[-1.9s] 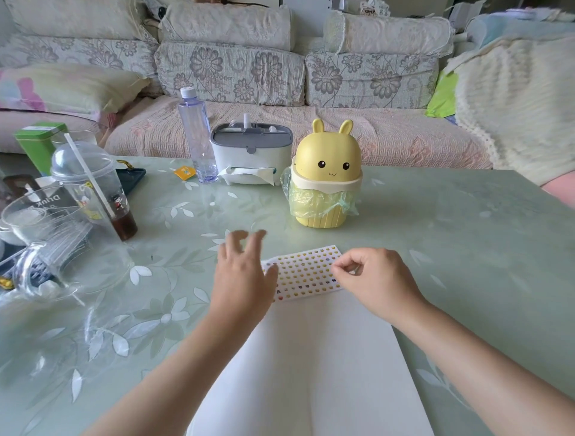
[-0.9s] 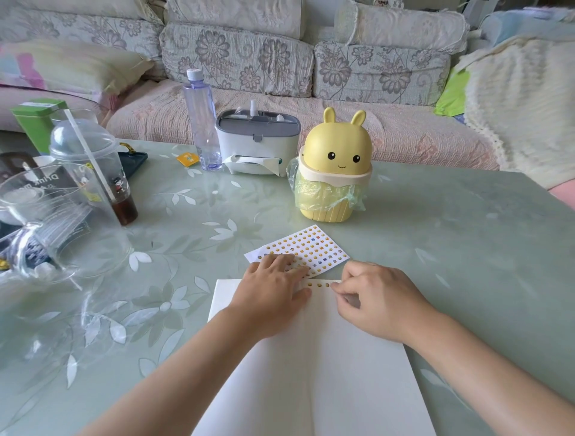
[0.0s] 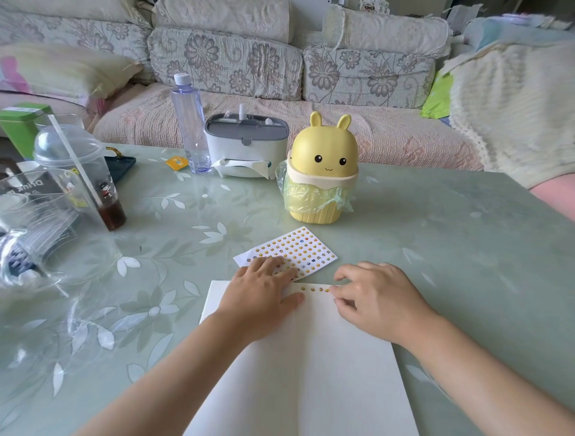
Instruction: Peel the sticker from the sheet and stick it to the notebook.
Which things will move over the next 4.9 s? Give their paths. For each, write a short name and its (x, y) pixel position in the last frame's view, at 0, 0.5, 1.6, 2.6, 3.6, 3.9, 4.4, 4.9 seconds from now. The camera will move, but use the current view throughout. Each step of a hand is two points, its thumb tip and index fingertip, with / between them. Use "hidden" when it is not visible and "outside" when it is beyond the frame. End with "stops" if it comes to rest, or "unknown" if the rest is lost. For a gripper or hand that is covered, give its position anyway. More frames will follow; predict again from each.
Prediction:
emoji sticker sheet: (287, 254) (289, 265) (267, 261) (277, 268) (274, 266) (280, 266) (288, 266) (305, 265)
left hand: (303, 288)/(299, 261) (278, 300)/(279, 264) (258, 273)/(265, 282) (272, 267)/(282, 273) (271, 266)/(278, 274) (272, 269)/(278, 278) (278, 269)/(282, 277) (310, 295)/(322, 282)
right hand: (340, 295)/(338, 304) (285, 290)/(279, 275) (268, 275)/(259, 272) (281, 263)/(280, 277) (282, 261)/(281, 270) (286, 259)/(285, 266) (294, 263)/(292, 269) (344, 277)/(345, 284)

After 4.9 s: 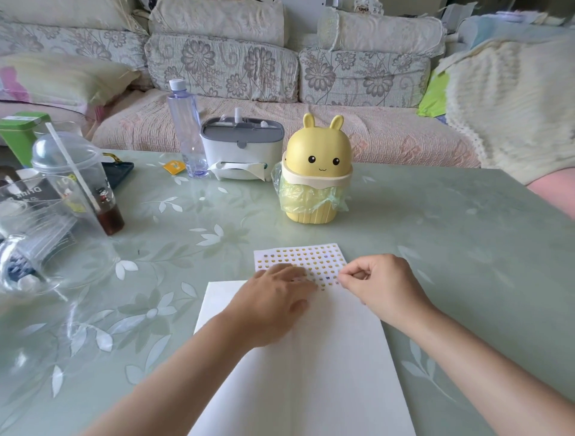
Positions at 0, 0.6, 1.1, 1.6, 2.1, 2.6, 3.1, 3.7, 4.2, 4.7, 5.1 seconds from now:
emoji sticker sheet: (301, 265) (285, 256) (285, 256) (285, 256) (293, 265) (286, 267) (275, 259) (288, 249) (283, 249) stops
small emoji sticker: (340, 278) (330, 287) stops
left hand: (306, 294)/(319, 281) (314, 297)/(304, 267) (314, 296)/(304, 264) (317, 296)/(305, 264) (302, 292)/(304, 261) (261, 274)/(270, 270) (291, 280)/(296, 292) (290, 277)/(294, 283) (290, 271)/(300, 278) stops
right hand: (340, 276)/(341, 283) (334, 284)/(335, 292) (342, 304)/(332, 298) (352, 308)/(336, 294) (338, 293)/(328, 279) (325, 284)/(321, 280) (303, 283)/(302, 284) (298, 277)/(294, 277) (299, 269)/(297, 280) (300, 273)/(303, 283) (302, 266)/(301, 279)

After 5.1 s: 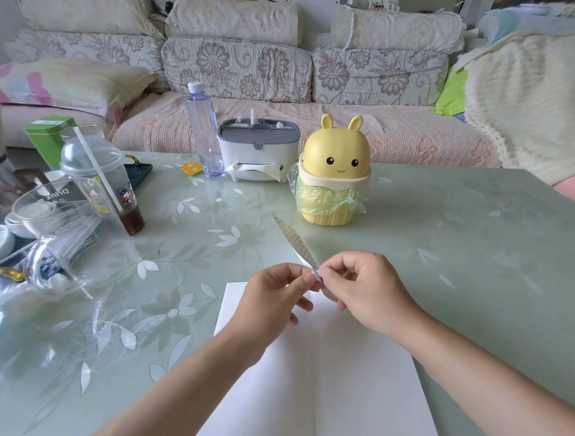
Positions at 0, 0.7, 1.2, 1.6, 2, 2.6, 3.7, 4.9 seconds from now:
emoji sticker sheet: (301, 252) (292, 258) (286, 257) (286, 257) (286, 257) (285, 259) (311, 304) (317, 337)
left hand: (310, 274)/(317, 282) (323, 307)/(326, 280) (325, 307)/(324, 276) (326, 308)/(325, 276) (327, 306)/(324, 274) (315, 288)/(325, 267) (330, 246)/(334, 246) (328, 262)/(336, 264)
right hand: (321, 269)/(320, 282) (364, 287)/(364, 293) (364, 288)/(374, 302) (377, 300)/(354, 281) (378, 311)/(357, 303) (372, 296)/(363, 292) (341, 249)/(344, 236) (336, 259)/(333, 263)

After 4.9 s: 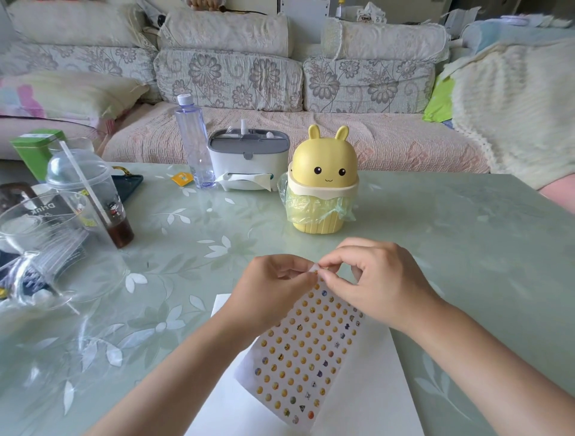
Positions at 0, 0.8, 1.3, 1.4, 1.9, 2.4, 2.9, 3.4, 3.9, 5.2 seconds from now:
emoji sticker sheet: (304, 349) (308, 355) (307, 347) (306, 349) (281, 345) (273, 356) (273, 356) (273, 356) (288, 359) (287, 316)
small emoji sticker: hidden hidden hidden (322, 268) (344, 265) (354, 298) (351, 302) hidden hidden hidden
left hand: (316, 273)/(324, 274) (322, 278)/(326, 277) (320, 277)/(324, 279) (318, 277)/(324, 278) (281, 277)/(289, 278) (343, 326)/(349, 301) (343, 327)/(350, 302) (345, 326)/(353, 303) (314, 300)/(329, 288) (270, 293)/(276, 305)
right hand: (323, 269)/(320, 273) (328, 270)/(327, 282) (325, 271)/(325, 274) (324, 271)/(326, 275) (346, 260)/(346, 269) (358, 301)/(360, 306) (352, 302)/(355, 311) (373, 316)/(362, 312) (347, 307)/(336, 299) (277, 299)/(272, 292)

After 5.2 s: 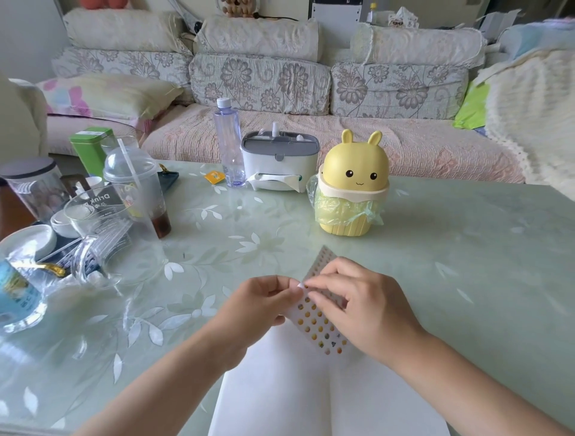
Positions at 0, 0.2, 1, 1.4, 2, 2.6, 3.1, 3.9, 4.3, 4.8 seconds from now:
emoji sticker sheet: (319, 310) (314, 299) (313, 288) (314, 284) (325, 302) (311, 288) (306, 290) (290, 286) stops
small emoji sticker: hidden hidden hidden hidden hidden hidden hidden (376, 301) (386, 302) (403, 291)
left hand: (302, 288)/(308, 300) (306, 281)/(313, 290) (315, 279)/(320, 284) (311, 274)/(318, 286) (310, 281)/(316, 291) (300, 294)/(316, 289) (295, 296)/(301, 291) (372, 300)/(371, 305) (380, 298)/(381, 307) (374, 309)/(373, 302)
right hand: (310, 293)/(305, 286) (313, 284)/(309, 280) (323, 271)/(323, 278) (323, 270)/(322, 282) (322, 277)/(318, 284) (316, 311)/(317, 315) (329, 317)/(329, 322) (375, 299)/(377, 308) (386, 301)/(388, 308) (406, 291)/(408, 300)

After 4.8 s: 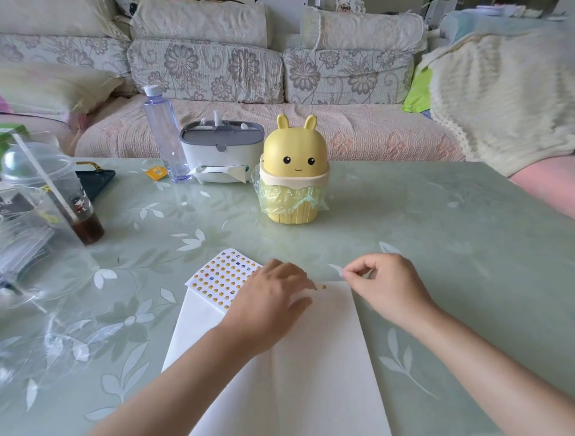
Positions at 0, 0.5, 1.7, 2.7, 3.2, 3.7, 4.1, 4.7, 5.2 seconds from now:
emoji sticker sheet: (226, 281) (226, 281) (235, 282) (232, 268) (232, 263) (225, 270) stops
small emoji sticker: (341, 273) (330, 286) hidden hidden hidden hidden hidden hidden (320, 288)
left hand: (312, 294)/(314, 288) (313, 310)/(318, 292) (304, 300)/(315, 286) (226, 270)/(209, 307) (235, 293)/(239, 300) (241, 284)/(243, 295) (242, 284)/(241, 298) (228, 287)/(225, 268) (228, 306)/(240, 301)
right hand: (345, 273)/(347, 281) (339, 287)/(340, 293) (335, 296)/(319, 282) (273, 286)/(271, 292) (248, 281)/(246, 279) (242, 279)/(240, 289) (251, 275)/(250, 294) (249, 277)/(250, 290) (233, 305)/(236, 308)

